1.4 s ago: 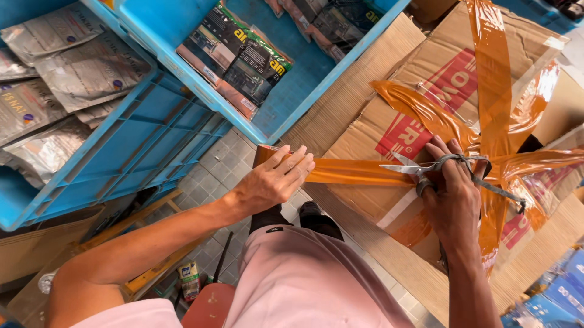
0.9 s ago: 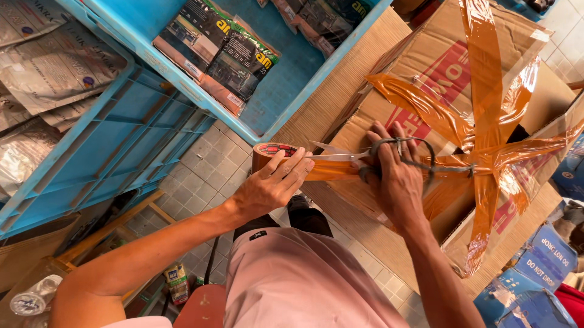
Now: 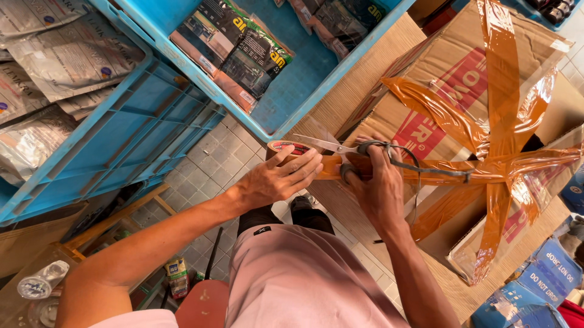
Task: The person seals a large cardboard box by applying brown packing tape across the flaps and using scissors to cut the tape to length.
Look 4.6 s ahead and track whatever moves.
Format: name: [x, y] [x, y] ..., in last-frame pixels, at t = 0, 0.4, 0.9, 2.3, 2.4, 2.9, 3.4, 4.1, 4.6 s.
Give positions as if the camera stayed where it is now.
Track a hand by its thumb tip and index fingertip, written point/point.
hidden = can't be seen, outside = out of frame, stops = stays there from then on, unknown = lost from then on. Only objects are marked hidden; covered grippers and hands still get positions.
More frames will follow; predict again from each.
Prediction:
roll of brown packing tape: [289, 156] [291, 157] [287, 165] [286, 161] [287, 160] [288, 162] [277, 171] [368, 199] [432, 260]
scissors with dark handles and cord: [347, 151] [334, 151] [347, 228] [319, 206] [319, 206] [314, 198] [311, 202] [400, 231] [452, 258]
left hand: [310, 175]/[320, 168] [310, 184]/[315, 175] [302, 175]/[311, 171] [302, 175]/[314, 170] [302, 176]/[314, 170] [303, 176]/[314, 171] [291, 177]/[301, 173] [371, 209]/[388, 217] [447, 263]/[464, 276]
right hand: [335, 169]/[357, 149] [327, 168]/[353, 154] [341, 233]/[339, 236] [308, 212]/[312, 230] [308, 211]/[312, 229] [305, 204]/[309, 223] [301, 212]/[306, 227] [378, 234]/[389, 210] [431, 256]/[436, 240]

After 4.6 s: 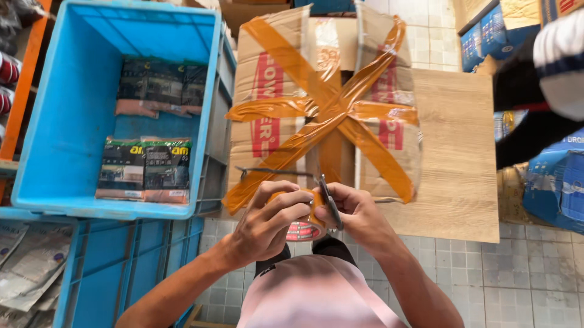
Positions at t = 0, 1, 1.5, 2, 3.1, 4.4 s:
roll of brown packing tape: [300, 216] [375, 106] [372, 109] [368, 108] [405, 125] [422, 190]
scissors with dark handles and cord: [328, 200] [364, 133] [374, 138] [386, 106] [402, 130] [420, 186]
left hand: [296, 211]/[314, 211] [231, 169]/[228, 151] [316, 157]/[313, 130] [362, 140]/[361, 110] [393, 153]/[394, 117] [413, 206]/[412, 179]
right hand: [310, 211]/[309, 197] [374, 143]/[376, 128] [369, 144]/[372, 126] [392, 129]/[399, 125] [410, 117]/[414, 99] [429, 187]/[435, 179]

